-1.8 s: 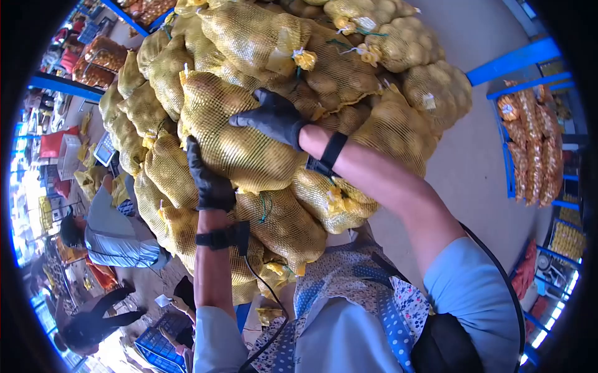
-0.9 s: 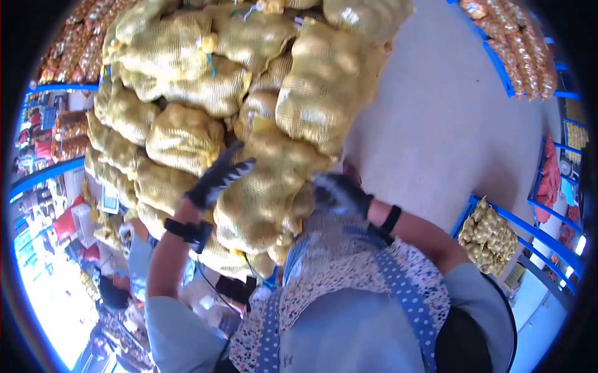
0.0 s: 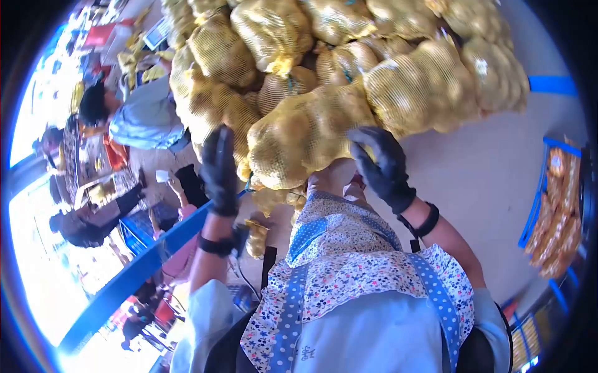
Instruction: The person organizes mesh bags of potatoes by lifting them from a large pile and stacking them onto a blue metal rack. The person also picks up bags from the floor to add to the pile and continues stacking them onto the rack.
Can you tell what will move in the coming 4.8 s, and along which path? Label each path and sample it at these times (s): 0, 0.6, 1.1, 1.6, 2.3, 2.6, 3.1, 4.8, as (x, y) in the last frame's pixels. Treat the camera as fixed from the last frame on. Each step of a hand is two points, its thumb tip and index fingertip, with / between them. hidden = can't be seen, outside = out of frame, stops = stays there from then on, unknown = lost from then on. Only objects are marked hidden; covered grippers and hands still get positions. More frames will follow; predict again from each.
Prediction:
yellow mesh bag of potatoes: (308, 135) (296, 154) stops
yellow mesh bag of potatoes: (221, 112) (197, 130) (158, 169) (201, 186) (202, 184) (196, 186) (195, 189) (204, 186)
left hand: (234, 135)/(226, 126) (185, 149)/(197, 146) (162, 175)/(139, 191) (214, 199)/(215, 205) (213, 180)/(207, 200) (219, 185)/(211, 209) (241, 173)/(215, 169) (244, 211)/(245, 201)
right hand: (355, 147)/(357, 133) (198, 101)/(214, 94) (171, 126)/(172, 131) (193, 152)/(195, 143) (196, 161)/(198, 152) (183, 175)/(174, 166) (204, 212)/(188, 211) (207, 190)/(210, 148)

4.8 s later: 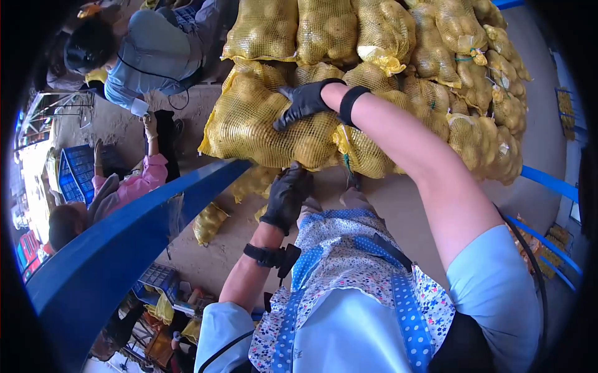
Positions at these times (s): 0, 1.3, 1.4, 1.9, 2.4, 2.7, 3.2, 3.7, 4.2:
yellow mesh bag of potatoes: (378, 145) (416, 137) (417, 139) (426, 143) (426, 143) (426, 143) (414, 150) (402, 142) (398, 141)
yellow mesh bag of potatoes: (266, 126) (326, 143) (326, 143) (326, 143) (326, 143) (326, 143) (326, 143) (326, 143) (298, 129)
left hand: (296, 179)/(298, 169) (408, 127)/(398, 104) (406, 127)/(397, 103) (498, 137)/(490, 118) (505, 136)/(503, 123) (447, 112)/(446, 97) (445, 132)/(450, 124) (379, 108)/(384, 95) (250, 82)/(254, 84)
right hand: (278, 132)/(283, 89) (436, 151)/(432, 149) (442, 153)/(436, 151) (489, 170)/(481, 167) (500, 170)/(496, 175) (486, 171)/(492, 180) (441, 166)/(435, 172) (397, 173)/(388, 154) (335, 127)/(325, 121)

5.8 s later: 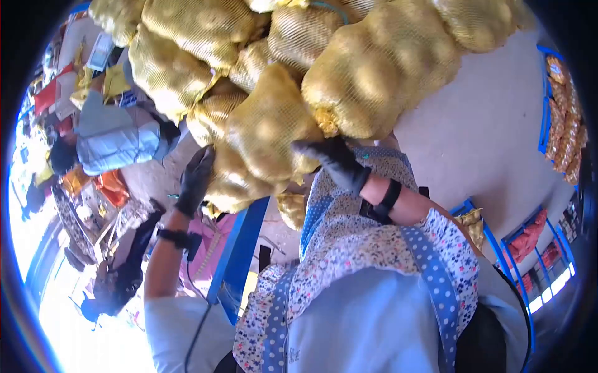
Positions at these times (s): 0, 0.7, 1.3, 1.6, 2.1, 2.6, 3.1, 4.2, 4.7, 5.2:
yellow mesh bag of potatoes: (378, 73) (378, 73) (369, 67) (359, 88) (365, 71) (373, 47) stops
yellow mesh bag of potatoes: (266, 135) (237, 159) (248, 177) (251, 160) (255, 157) (255, 157) (254, 156) (252, 166) (251, 157) (250, 147)
yellow mesh bag of potatoes: hidden hidden (294, 158) (294, 158) (294, 158) (294, 158) (294, 158) (294, 158) (293, 155) (326, 235)
left hand: (211, 159)/(210, 148) (237, 139)/(215, 123) (326, 179)/(322, 167) (340, 152)/(334, 135) (350, 133)/(336, 123) (340, 154)/(313, 157) (287, 179)/(294, 159) (330, 176)/(321, 168) (382, 184)/(386, 177) (360, 238)/(364, 223)
right hand: (299, 156)/(295, 149) (347, 162)/(345, 146) (340, 140)/(295, 119) (244, 115)/(230, 92) (328, 73)/(299, 59) (216, 139)/(200, 133) (208, 181)/(197, 184) (215, 212)/(198, 201) (309, 132)/(294, 126) (330, 257)/(334, 253)

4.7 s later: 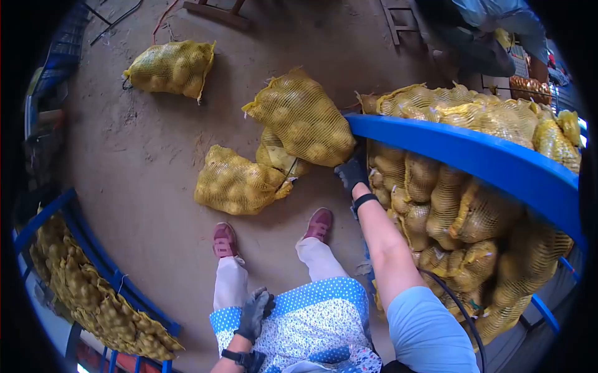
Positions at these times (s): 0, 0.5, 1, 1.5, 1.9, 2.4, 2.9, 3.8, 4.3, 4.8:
yellow mesh bag of potatoes: (301, 118) (305, 330) outside (501, 365) (487, 333) (491, 332) (484, 332) stops
yellow mesh bag of potatoes: hidden (534, 137) (534, 137) (534, 137) (534, 137) (534, 137) (534, 137) (534, 137) (527, 166) (534, 173)
left hand: (263, 293)/(265, 289) (178, 315)/(201, 297) unknown
right hand: (339, 164)/(354, 146) outside unknown

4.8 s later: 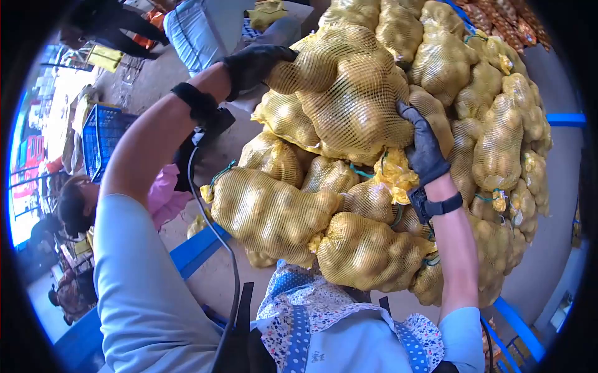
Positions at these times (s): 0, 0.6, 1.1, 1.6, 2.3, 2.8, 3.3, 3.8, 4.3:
yellow mesh bag of potatoes: (348, 93) (288, 157) (286, 157) (293, 153) (310, 155) stops
yellow mesh bag of potatoes: (497, 145) (497, 145) (497, 145) (497, 145) (497, 145) (503, 149) (510, 181) (397, 198) (402, 206)
left hand: (288, 58)/(302, 62) (264, 124)/(266, 126) (261, 134)/(254, 128) (267, 115)/(265, 86) (433, 142)/(433, 97) (521, 120)/(515, 108) (543, 163)/(529, 142) (354, 178)/(343, 138) (415, 203)/(426, 171)
right hand: (402, 107)/(390, 96) (342, 156)/(347, 145) (342, 162)/(341, 158) (336, 171)/(337, 160) (516, 173)/(525, 179) (517, 176)/(519, 169) (527, 185)/(523, 168) (425, 188)/(444, 162) (429, 183)/(429, 170)

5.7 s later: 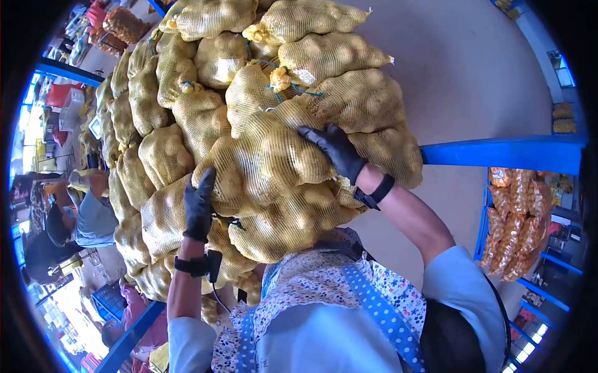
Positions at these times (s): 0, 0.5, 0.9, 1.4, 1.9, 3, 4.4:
yellow mesh bag of potatoes: (264, 160) (272, 153) (290, 149) (294, 141) (274, 163) hidden (236, 308)
yellow mesh bag of potatoes: hidden hidden hidden hidden hidden (226, 321) (228, 354)
left hand: (214, 172)/(215, 167) (258, 157)/(235, 127) (279, 153)/(255, 115) (282, 130)/(268, 106) (233, 159)/(220, 146) (257, 332)/(260, 329) (209, 370)/(212, 349)
right hand: (304, 135)/(303, 131) (302, 97)/(301, 95) (302, 109)/(305, 111) (365, 73)/(378, 56) (265, 117)/(265, 114) (245, 309)/(241, 308) (237, 343)/(229, 350)

